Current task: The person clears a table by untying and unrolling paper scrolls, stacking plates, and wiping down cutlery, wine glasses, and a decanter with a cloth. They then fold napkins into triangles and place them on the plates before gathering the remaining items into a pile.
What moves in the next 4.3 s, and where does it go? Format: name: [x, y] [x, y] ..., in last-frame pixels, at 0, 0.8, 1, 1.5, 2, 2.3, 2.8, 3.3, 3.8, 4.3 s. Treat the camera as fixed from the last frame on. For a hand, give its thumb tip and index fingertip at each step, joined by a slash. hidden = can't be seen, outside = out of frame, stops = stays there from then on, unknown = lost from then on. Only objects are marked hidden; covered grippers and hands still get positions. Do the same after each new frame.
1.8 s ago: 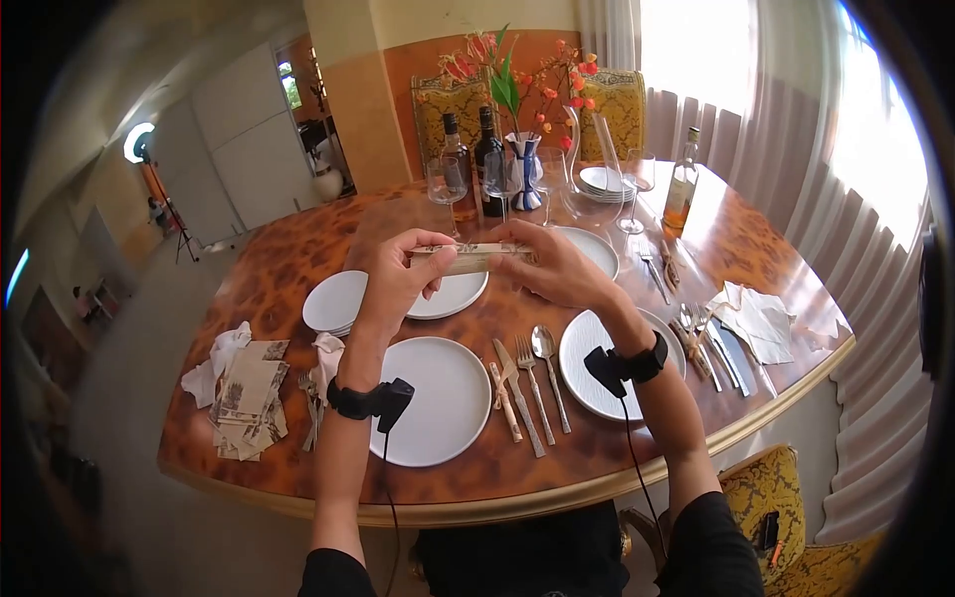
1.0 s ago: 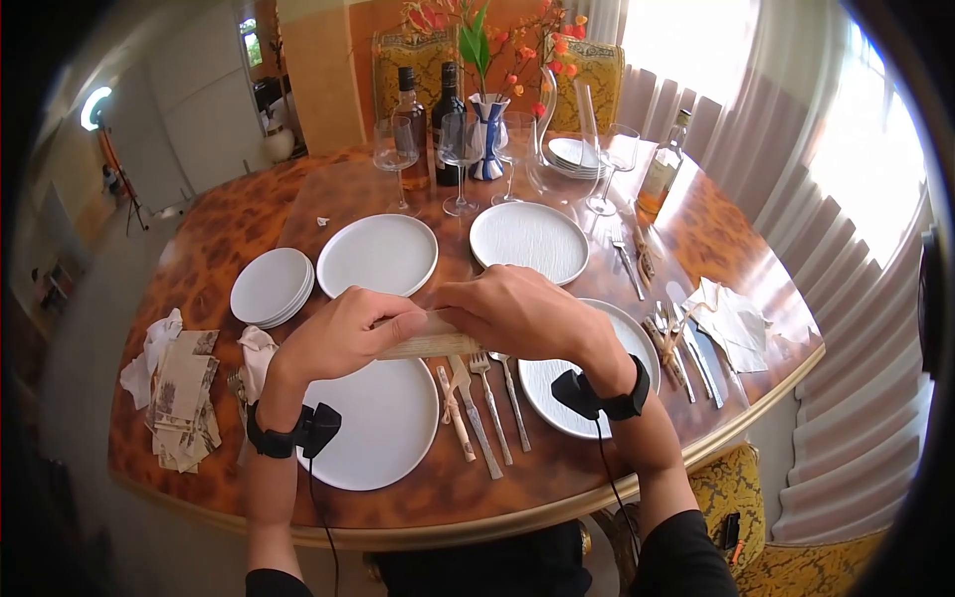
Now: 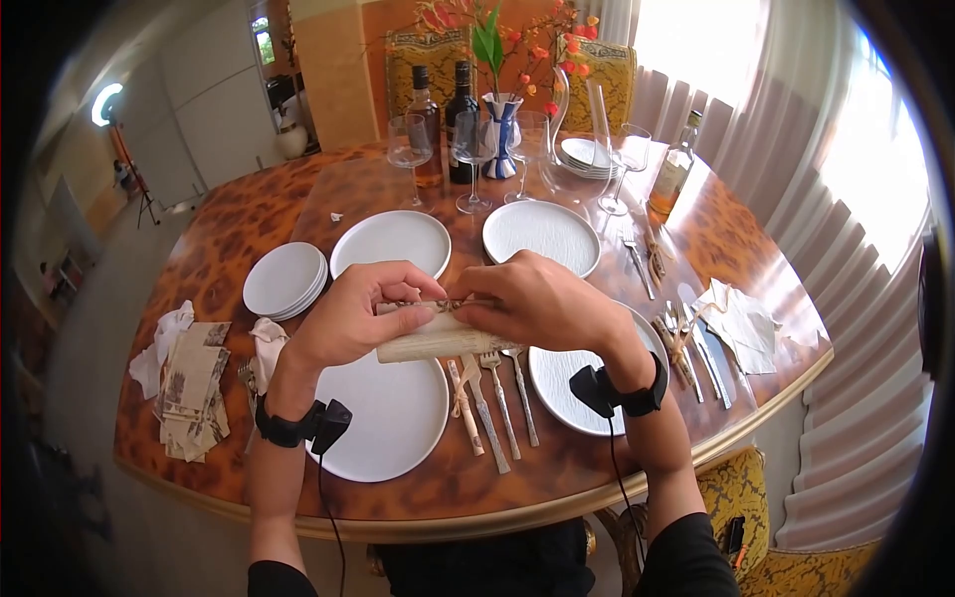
printed beige paper scroll: [440, 333] [450, 321] [451, 320] [448, 317] [453, 319] [455, 320] [450, 328] [446, 328] [452, 321] [451, 318]
left hand: [430, 317]/[438, 297] [430, 300]/[437, 292] [426, 293]/[440, 295] [420, 292]/[434, 283] [428, 294]/[439, 281] [421, 291]/[432, 286] [417, 299]/[432, 303] [428, 307]/[438, 297] [434, 302]/[441, 295] [433, 297]/[444, 281]
right hand: [470, 314]/[463, 298] [474, 303]/[459, 282] [475, 300]/[461, 283] [471, 306]/[462, 282] [479, 303]/[460, 283] [484, 287]/[474, 277] [480, 300]/[464, 285] [467, 303]/[455, 286] [475, 298]/[458, 275] [473, 308]/[456, 278]

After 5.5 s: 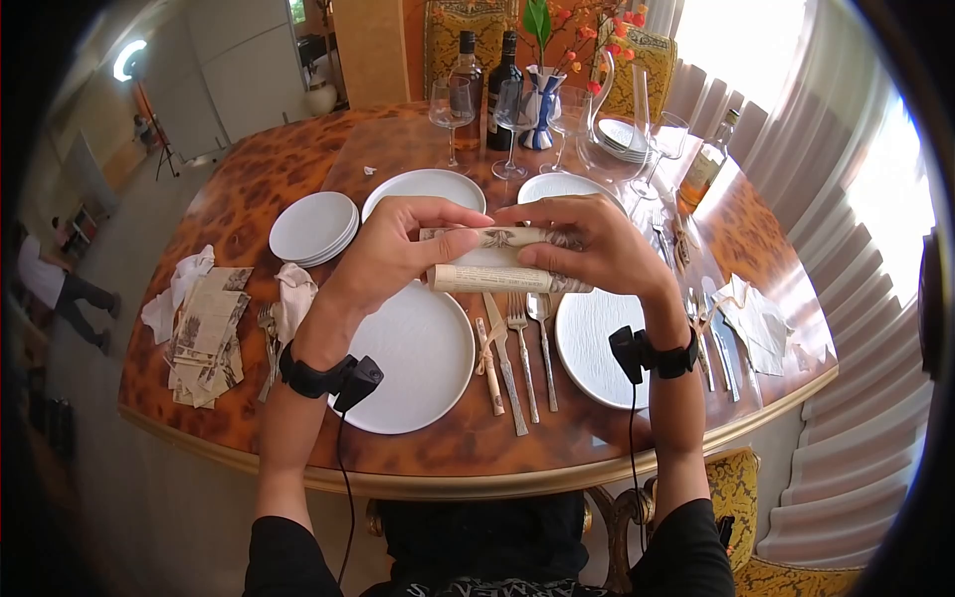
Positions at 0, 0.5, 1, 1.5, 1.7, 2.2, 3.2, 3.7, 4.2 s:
printed beige paper scroll: [503, 261] [503, 259] [503, 255] [502, 251] [501, 251] [495, 244] [488, 232] [464, 226] [457, 205]
left hand: [476, 235]/[487, 226] [479, 238]/[491, 224] [477, 231]/[488, 224] [479, 238]/[486, 230] [482, 238]/[488, 225] [481, 239]/[487, 224] [504, 245]/[509, 202] [477, 217]/[495, 213] [443, 196]/[449, 189]
right hand: [525, 251]/[510, 223] [528, 257]/[515, 225] [528, 241]/[520, 227] [524, 257]/[519, 238] [526, 263]/[524, 236] [524, 258]/[524, 243] [497, 264]/[492, 241] [488, 278]/[493, 250] [533, 224]/[523, 241]

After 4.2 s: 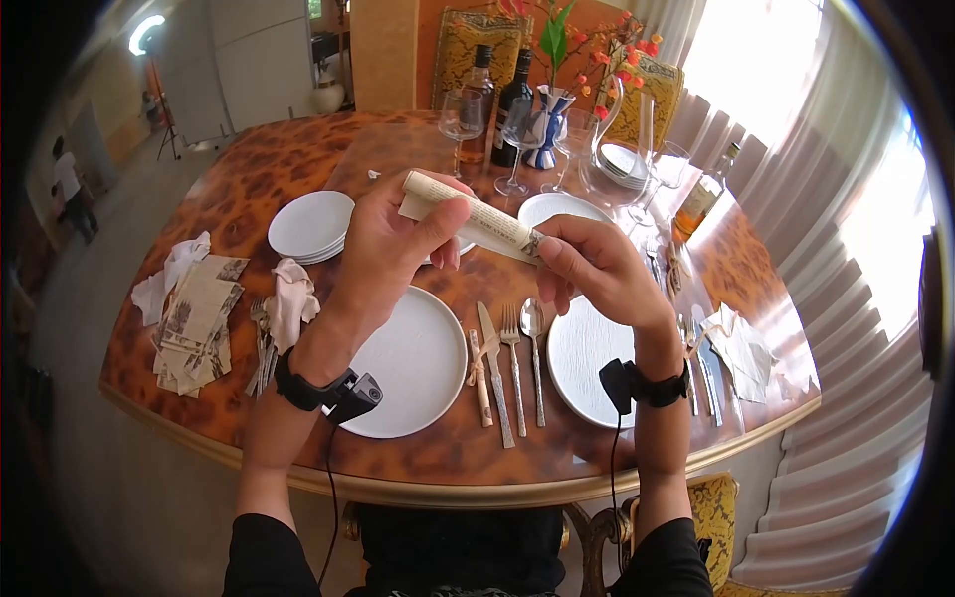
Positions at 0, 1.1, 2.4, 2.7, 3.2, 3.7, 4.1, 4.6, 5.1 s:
printed beige paper scroll: [472, 216] [473, 252] [470, 331] [477, 315] [501, 304] [496, 308] [494, 297] [487, 295] [504, 429]
left hand: [461, 206]/[465, 200] [445, 227]/[445, 204] [487, 296]/[488, 279] [481, 296]/[489, 266] [484, 275]/[493, 256] [479, 273]/[490, 257] [471, 250]/[482, 237] [462, 238]/[481, 240] [504, 408]/[506, 390]
right hand: [543, 241]/[530, 257] [505, 281]/[504, 287] [517, 299]/[513, 269] [527, 289]/[524, 269] [530, 290]/[525, 263] [537, 277]/[524, 264] [555, 264]/[534, 257] [562, 261]/[538, 254] [549, 409]/[533, 396]

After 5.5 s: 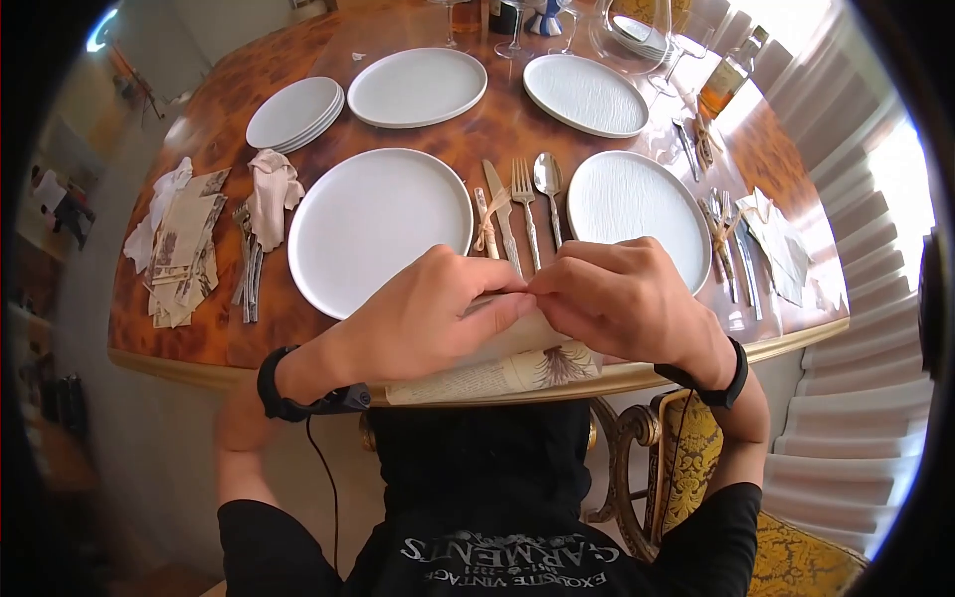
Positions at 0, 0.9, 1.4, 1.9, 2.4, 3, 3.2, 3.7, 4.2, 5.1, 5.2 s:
printed beige paper scroll: [500, 358] [506, 367] [504, 363] [512, 355] [514, 381] [494, 386] [495, 383] [499, 384] [499, 378] stops
left hand: [519, 304]/[517, 300] [518, 319]/[501, 338] [510, 314]/[490, 339] [508, 332]/[501, 340] [502, 350]/[504, 346] [490, 367]/[495, 358] [487, 366]/[498, 353] [483, 363]/[493, 351] [479, 343]/[492, 342] [478, 365]/[494, 336] [479, 364]/[495, 337]
right hand: [558, 306]/[553, 288] [544, 327]/[539, 317] [531, 326]/[533, 316] [525, 306]/[543, 326] [531, 336]/[545, 353] [557, 366]/[527, 352] [548, 370]/[528, 348] [554, 365]/[538, 347] [562, 358]/[533, 338] [551, 354]/[537, 335] [551, 352]/[537, 335]

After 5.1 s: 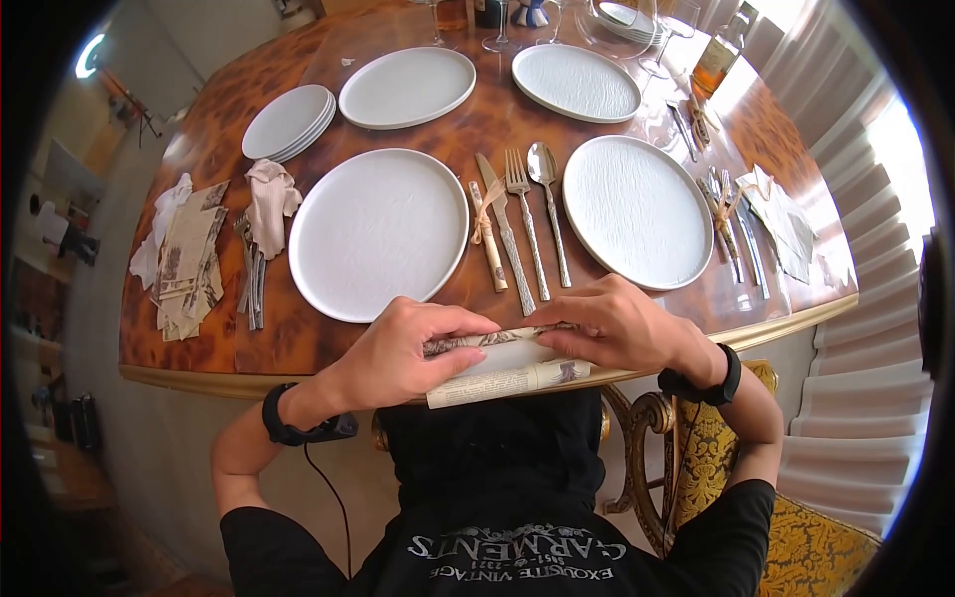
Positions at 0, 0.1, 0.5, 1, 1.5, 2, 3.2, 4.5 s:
printed beige paper scroll: [507, 367] [506, 367] [506, 354] [508, 353] [510, 352] [508, 332] [497, 239] [497, 258]
left hand: [478, 357]/[492, 327] [479, 355]/[494, 328] [467, 341]/[485, 316] [462, 335]/[479, 309] [460, 335]/[479, 313] [454, 317]/[468, 296] [443, 219]/[456, 205] [434, 252]/[451, 233]
right hand: [551, 343]/[537, 324] [551, 341]/[536, 324] [559, 328]/[540, 314] [561, 332]/[540, 312] [567, 333]/[545, 310] [562, 308]/[542, 292] [563, 223]/[548, 205] [564, 241]/[546, 227]

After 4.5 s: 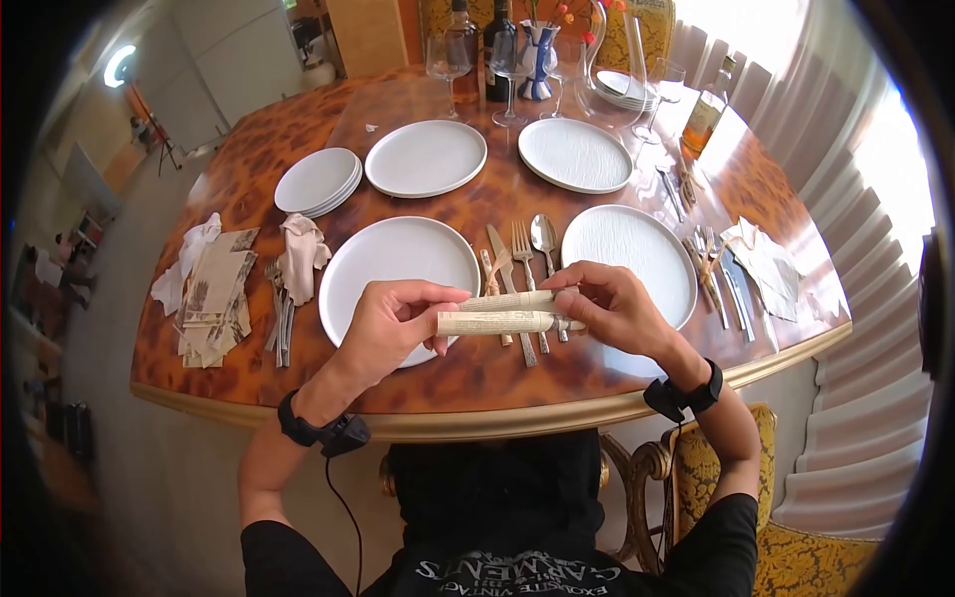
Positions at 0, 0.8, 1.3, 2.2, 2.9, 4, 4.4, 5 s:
printed beige paper scroll: [504, 313] [500, 314] [505, 322] [531, 364] [517, 367] [482, 323] [447, 246] [436, 255]
thin peach ribbon: hidden hidden hidden hidden hidden hidden [728, 249] [758, 249]
left hand: [454, 308]/[468, 293] [452, 321]/[465, 313] [465, 340]/[474, 327] [529, 388]/[544, 359] [516, 382]/[529, 358] [492, 344]/[496, 353] [452, 276]/[467, 292] [435, 278]/[455, 291]
right hand: [558, 300]/[544, 289] [548, 310]/[535, 303] [548, 318]/[535, 303] [528, 381]/[538, 359] [526, 383]/[530, 358] [721, 221]/[714, 205] [731, 246]/[731, 241] [758, 194]/[754, 188]

